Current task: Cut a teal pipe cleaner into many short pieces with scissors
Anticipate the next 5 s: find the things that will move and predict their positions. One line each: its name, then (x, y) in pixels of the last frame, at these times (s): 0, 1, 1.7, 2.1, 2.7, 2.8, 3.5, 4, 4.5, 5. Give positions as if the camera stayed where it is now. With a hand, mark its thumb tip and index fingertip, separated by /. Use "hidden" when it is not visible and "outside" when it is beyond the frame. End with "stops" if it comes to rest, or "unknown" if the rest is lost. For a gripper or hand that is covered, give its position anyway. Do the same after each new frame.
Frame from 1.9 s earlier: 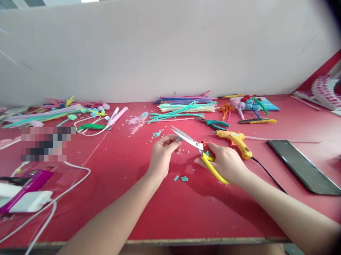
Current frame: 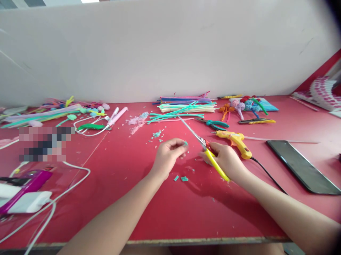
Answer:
yellow-handled scissors: (206, 149) (209, 149) (210, 142) (209, 145) (204, 151) (203, 152) (204, 154) (203, 151) (202, 152) (201, 152)
short teal pipe cleaner piece: (186, 144) (199, 159) hidden hidden hidden hidden hidden hidden hidden hidden
short teal pipe cleaner piece: (176, 178) (176, 178) (176, 178) (178, 176) (196, 159) (197, 160) (199, 161) (179, 138) (175, 135) (174, 135)
left hand: (188, 147)/(187, 148) (197, 158)/(196, 165) (175, 145)/(179, 144) (176, 178)/(177, 178) (194, 159)/(193, 160) (196, 160)/(195, 162) (197, 163)/(197, 165) (180, 140)/(180, 140) (177, 139)/(178, 140) (176, 139)/(177, 139)
right hand: (204, 154)/(209, 158) (206, 159)/(207, 161) (212, 147)/(217, 152) (210, 150)/(217, 154) (202, 159)/(206, 164) (202, 161)/(205, 165) (203, 162)/(209, 164) (201, 158)/(211, 157) (199, 159)/(208, 158) (199, 159)/(209, 159)

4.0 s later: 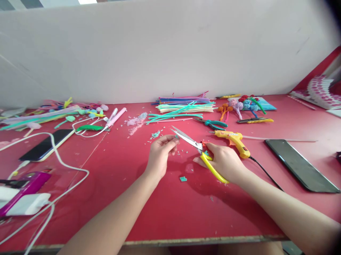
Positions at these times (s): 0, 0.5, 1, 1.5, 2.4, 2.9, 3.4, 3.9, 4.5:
yellow-handled scissors: (202, 151) (200, 152) (199, 152) (199, 152) (212, 144) (206, 150) (200, 152) stops
short teal pipe cleaner piece: (177, 138) (173, 135) (173, 136) (173, 135) (197, 154) (195, 156) (175, 137) stops
left hand: (178, 141)/(178, 140) (175, 139)/(176, 140) (175, 139)/(175, 140) (174, 139)/(175, 141) (197, 155)/(198, 161) (196, 157)/(196, 158) (176, 141)/(176, 139) stops

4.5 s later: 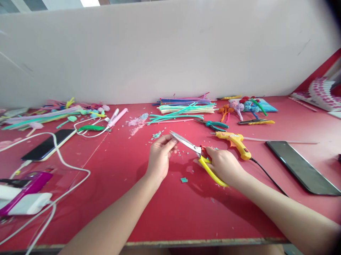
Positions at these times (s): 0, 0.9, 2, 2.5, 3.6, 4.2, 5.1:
yellow-handled scissors: (200, 153) (213, 144) (201, 154) (201, 154) (207, 148) (207, 151) (212, 142)
short teal pipe cleaner piece: (175, 137) (200, 157) (174, 138) (174, 136) (196, 155) (193, 152) hidden
left hand: (177, 141)/(177, 139) (199, 158)/(199, 164) (176, 142)/(175, 142) (176, 141)/(177, 141) (197, 158)/(195, 160) (195, 155)/(194, 157) (188, 179)/(188, 179)
right hand: (201, 160)/(209, 160) (204, 157)/(206, 160) (199, 161)/(209, 160) (198, 160)/(208, 161) (201, 157)/(203, 160) (203, 160)/(207, 163) (207, 150)/(215, 154)

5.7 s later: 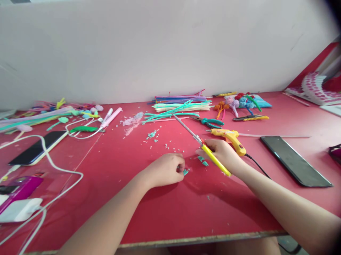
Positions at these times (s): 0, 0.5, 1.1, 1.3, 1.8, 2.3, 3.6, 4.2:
yellow-handled scissors: (203, 145) (199, 151) (198, 152) (196, 154) (196, 153) (196, 153) (196, 152) (204, 149)
short teal pipe cleaner piece: hidden (193, 160) (176, 141) (173, 138) (172, 135) (171, 136) (172, 137) (193, 157)
left hand: (179, 171)/(181, 174) (190, 163)/(190, 165) (177, 145)/(177, 146) (175, 142)/(175, 143) (173, 141)/(173, 142) (172, 141)/(172, 139) (174, 141)/(175, 140) (194, 160)/(194, 163)
right hand: (199, 153)/(210, 155) (198, 162)/(201, 163) (195, 159)/(205, 158) (194, 160)/(204, 159) (193, 159)/(203, 159) (192, 160)/(204, 159) (196, 157)/(205, 159) (197, 158)/(201, 161)

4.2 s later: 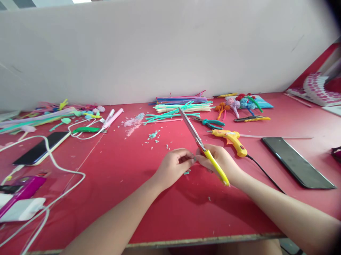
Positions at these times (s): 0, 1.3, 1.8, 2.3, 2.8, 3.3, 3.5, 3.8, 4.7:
yellow-handled scissors: (205, 150) (196, 154) (196, 153) (203, 150) (208, 145) (200, 151) (198, 152) stops
short teal pipe cleaner piece: (194, 158) (170, 136) (170, 137) (181, 141) (196, 156) (179, 141) (172, 136) stops
left hand: (195, 161)/(195, 164) (172, 141)/(171, 139) (172, 141)/(171, 139) (181, 145)/(183, 146) (196, 158)/(197, 160) (180, 145)/(179, 145) (173, 142)/(172, 139) stops

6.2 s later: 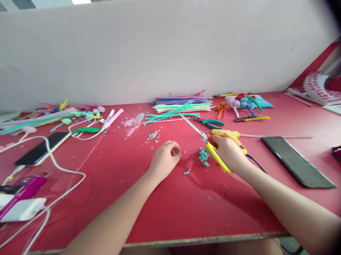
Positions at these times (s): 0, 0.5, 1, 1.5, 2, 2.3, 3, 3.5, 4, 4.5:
yellow-handled scissors: (207, 141) (208, 140) (201, 154) (203, 151) (202, 149) (198, 151) (198, 152) (198, 151) (208, 143) (202, 149)
short teal pipe cleaner piece: (186, 173) (186, 173) (192, 162) (196, 160) (187, 147) (174, 139) (172, 137) (171, 137) (191, 152) (195, 159)
left hand: (181, 154)/(181, 156) (180, 172)/(184, 174) (191, 163)/(190, 165) (194, 163)/(194, 164) (188, 151)/(187, 152) (176, 142)/(176, 142) (174, 141)/(175, 142) (174, 141)/(175, 141) (192, 154)/(193, 159) (195, 162)/(196, 165)
right hand: (208, 145)/(213, 150) (208, 143)/(215, 149) (199, 162)/(202, 165) (200, 160)/(203, 163) (198, 157)/(205, 159) (196, 158)/(205, 156) (196, 158)/(205, 157) (198, 158)/(206, 158) (200, 155)/(201, 157) (200, 159)/(203, 162)

